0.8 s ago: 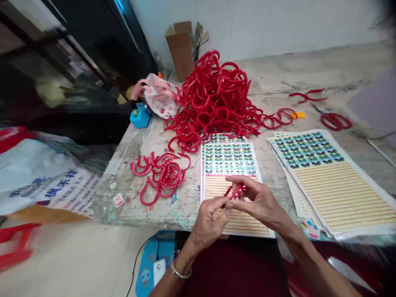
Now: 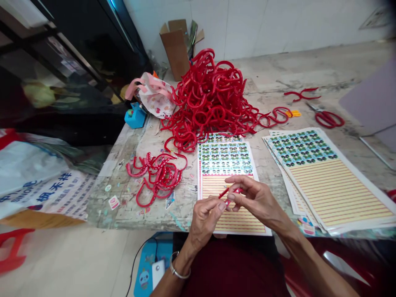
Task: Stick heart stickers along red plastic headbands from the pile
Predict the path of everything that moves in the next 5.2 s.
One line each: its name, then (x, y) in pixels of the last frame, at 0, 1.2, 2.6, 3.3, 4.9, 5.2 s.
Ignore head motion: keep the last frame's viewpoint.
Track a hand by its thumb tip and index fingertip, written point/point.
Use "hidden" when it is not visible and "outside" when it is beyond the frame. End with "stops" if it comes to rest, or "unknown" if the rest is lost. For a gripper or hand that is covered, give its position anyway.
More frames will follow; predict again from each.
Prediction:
red plastic headband: (230, 195) (155, 162) (158, 164) stops
red plastic headband: hidden hidden (213, 159) (196, 162) (198, 160) (208, 155)
yellow-handled pick tool: hidden (232, 189) (232, 189) hidden hidden (226, 172)
red heart sticker strip: (220, 175) (220, 175) (220, 175) (220, 175) hidden (211, 180)
left hand: (224, 205)/(232, 212) (170, 170)/(170, 168) (216, 186)/(222, 180) (200, 176)/(204, 179) (201, 174)/(205, 175) (206, 173)/(213, 174)
right hand: (230, 196)/(226, 182) (203, 137)/(204, 139) (225, 157)/(225, 164) (229, 185)/(229, 188) unknown

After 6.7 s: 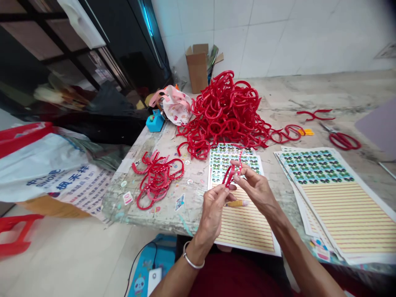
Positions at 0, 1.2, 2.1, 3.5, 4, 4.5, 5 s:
red plastic headband: (228, 175) (230, 176) (233, 177) (231, 183) (231, 182) (235, 185) (237, 186)
red heart sticker strip: (239, 165) (237, 171) (238, 172) (235, 181) (239, 179) (247, 168) (239, 188)
left hand: (230, 188)/(236, 188) (233, 188)/(239, 188) (234, 188)/(241, 189) (232, 192)/(238, 198) (236, 192)/(239, 195) (236, 190)/(240, 194) (237, 194)/(243, 198)
right hand: (237, 177)/(235, 180) (237, 176)/(239, 181) (237, 177)/(240, 181) (236, 180)/(233, 177) (234, 190)/(231, 178) (242, 186)/(237, 173) (237, 196)/(232, 190)

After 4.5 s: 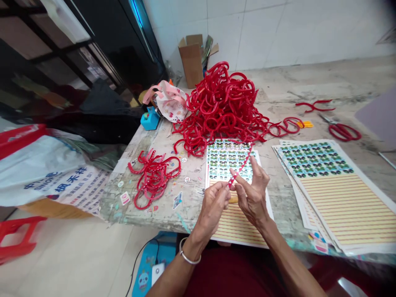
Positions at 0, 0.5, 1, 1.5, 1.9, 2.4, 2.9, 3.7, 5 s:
red plastic headband: (231, 182) (233, 183) (232, 185) (232, 201) (236, 202) (241, 201) (244, 197) (247, 195) (253, 197)
red heart sticker strip: (243, 164) (236, 184) (237, 181) (239, 192) (244, 191) (247, 194) (248, 193) (256, 190) (253, 199)
left hand: (232, 187)/(236, 191) (233, 191)/(239, 195) (233, 199)/(238, 206) (228, 207)/(228, 219) (233, 206)/(240, 216) (239, 210)/(243, 215) (241, 210)/(249, 211) (250, 214)/(257, 212) (217, 198)/(222, 197)
right hand: (238, 183)/(233, 170) (233, 193)/(228, 187) (230, 198)/(230, 197) (234, 195)/(233, 202) (238, 196)/(236, 204) (242, 195)/(244, 206) (243, 198)/(244, 204) (260, 195)/(252, 197) (264, 188)/(257, 187)

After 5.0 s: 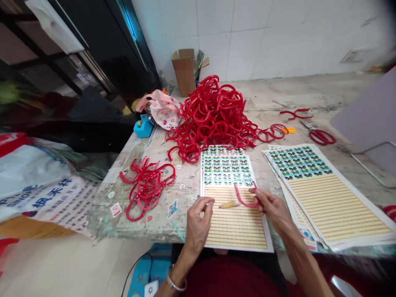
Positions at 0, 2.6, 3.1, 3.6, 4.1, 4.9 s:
red plastic headband: (247, 200) (176, 188) stops
stack of used sticker sheets: (317, 190) (317, 190) (365, 173) (342, 177) (364, 168) (349, 172)
left hand: (212, 204)/(217, 202) (296, 178)/(296, 182) (291, 160)/(277, 146) (287, 152)/(284, 148) (296, 147)/(291, 138) (298, 123)/(294, 131)
right hand: (256, 192)/(250, 191) (338, 175)/(346, 183) outside outside outside outside

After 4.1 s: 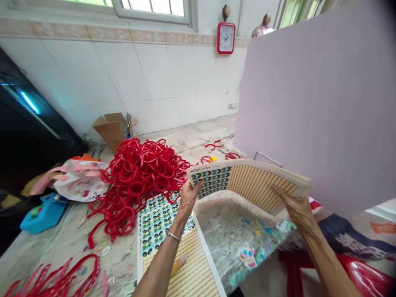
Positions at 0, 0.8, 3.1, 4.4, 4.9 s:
yellow-handled pick tool: (178, 264) hidden hidden (174, 257) (177, 216)
stack of used sticker sheets: (244, 181) (241, 187) (186, 144) stops
left hand: (203, 183)/(202, 176) (197, 166)/(199, 171) (165, 209)/(171, 210) (151, 276)/(157, 274) (150, 261)/(157, 261)
right hand: (272, 191)/(275, 180) (269, 194)/(272, 188) unknown

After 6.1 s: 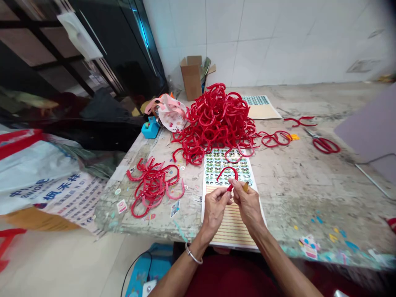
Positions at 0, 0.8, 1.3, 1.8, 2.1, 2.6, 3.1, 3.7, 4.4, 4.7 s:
red plastic headband: (229, 172) (200, 173) (208, 175) (212, 176) (213, 174) (212, 185) stops
yellow-handled pick tool: (245, 188) (239, 181) (275, 201) (337, 199) hidden hidden hidden hidden hidden hidden
sticker sheet with empty yellow rows: (231, 196) (231, 196) (240, 200) (300, 197) (296, 194) stops
left hand: (232, 192)/(234, 192) (203, 185)/(204, 187) (211, 189)/(212, 191) (214, 190)/(214, 193) (214, 188)/(216, 191) (213, 200)/(214, 202) stops
right hand: (234, 182)/(230, 182) (232, 185)/(241, 176) (269, 197)/(271, 205) (322, 193)/(327, 200) (275, 183)/(273, 183) (217, 217)/(216, 215) (212, 216)/(210, 214) (213, 216)/(213, 216) (212, 215)/(212, 216) (210, 217)/(211, 217)

